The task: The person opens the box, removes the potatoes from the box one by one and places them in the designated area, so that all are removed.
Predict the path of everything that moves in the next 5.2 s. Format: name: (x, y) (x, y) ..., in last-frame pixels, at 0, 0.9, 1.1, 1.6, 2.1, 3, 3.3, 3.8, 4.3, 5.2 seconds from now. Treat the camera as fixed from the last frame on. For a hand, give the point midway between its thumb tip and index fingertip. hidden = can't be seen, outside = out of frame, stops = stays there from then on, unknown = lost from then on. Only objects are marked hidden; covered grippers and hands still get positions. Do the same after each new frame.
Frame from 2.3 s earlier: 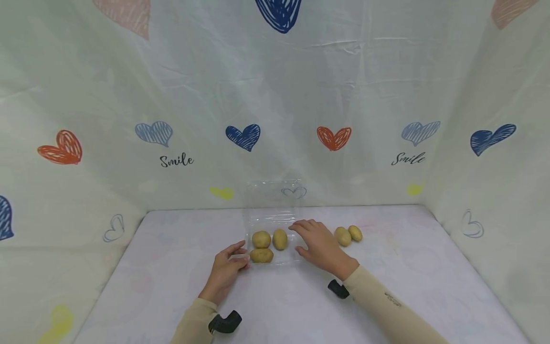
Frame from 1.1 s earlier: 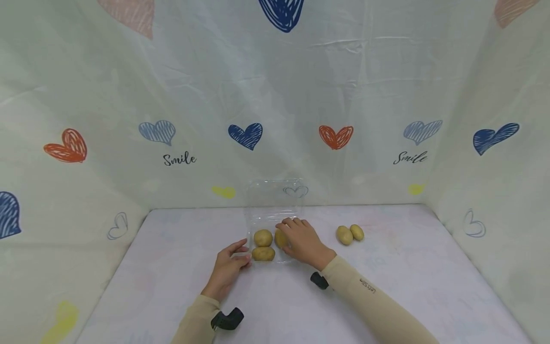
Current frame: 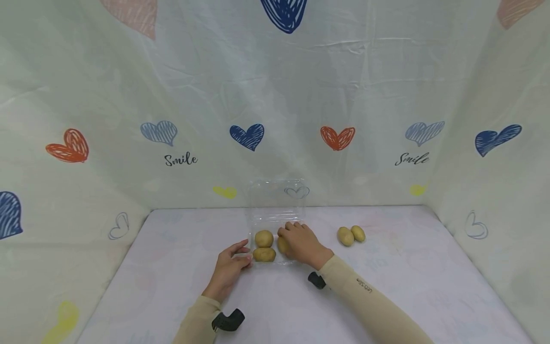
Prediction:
oval yellow potato: (284, 244) (284, 243) (288, 239) (299, 238) (321, 241) (345, 252) (349, 255) (351, 255) (351, 254) hidden
right hand: (279, 247) (280, 246) (284, 243) (296, 242) (318, 246) (342, 256) (345, 259) (349, 259) (350, 258) (330, 259)

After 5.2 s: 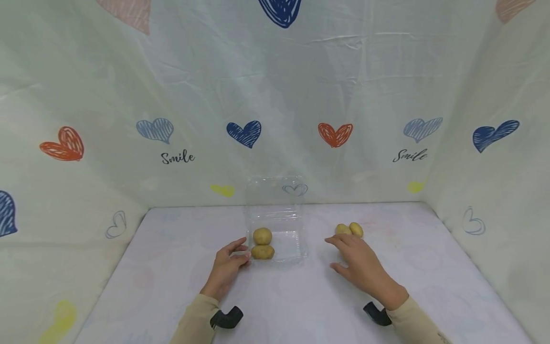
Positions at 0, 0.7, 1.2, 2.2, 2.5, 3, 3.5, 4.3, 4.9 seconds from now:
right hand: (328, 256) (291, 251) (276, 246) (260, 256) stops

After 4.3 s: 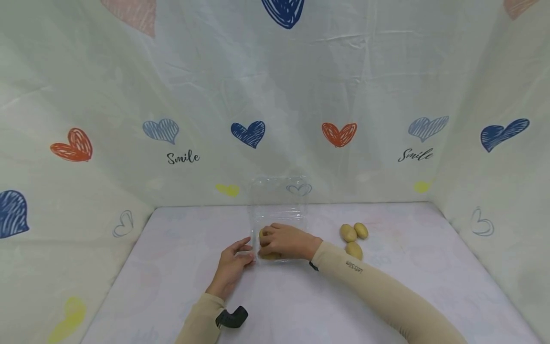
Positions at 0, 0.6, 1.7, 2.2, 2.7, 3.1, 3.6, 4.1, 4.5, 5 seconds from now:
long brownish potato: (271, 253) (273, 253) (284, 243) (298, 244) (323, 246) (340, 245) (358, 245) (371, 245) stops
right hand: (262, 257) (264, 256) (279, 247) (294, 248) (319, 249) (336, 249) (355, 249) (370, 248) (369, 252) (368, 252)

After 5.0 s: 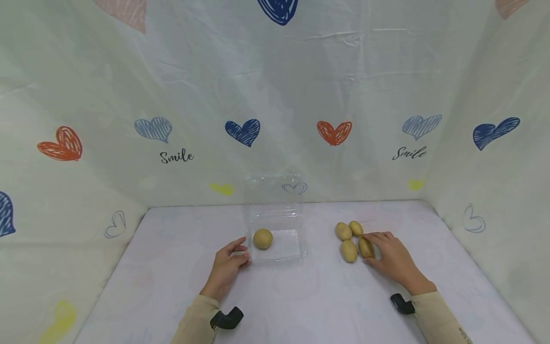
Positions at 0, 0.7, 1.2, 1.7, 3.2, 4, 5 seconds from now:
right hand: (363, 250) (362, 246) (335, 242) (302, 242) (259, 241) (257, 243) (270, 244)

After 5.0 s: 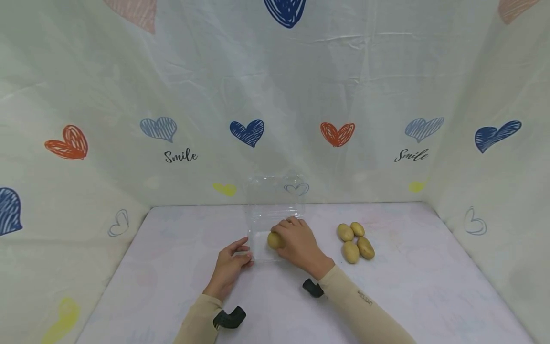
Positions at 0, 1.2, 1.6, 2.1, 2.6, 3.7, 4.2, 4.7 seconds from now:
round yellow potato: (276, 240) (320, 234) (338, 231) (350, 231) (367, 226) (374, 228) stops
right hand: (272, 243) (318, 238) (336, 236) (351, 234) (366, 228) (374, 229) stops

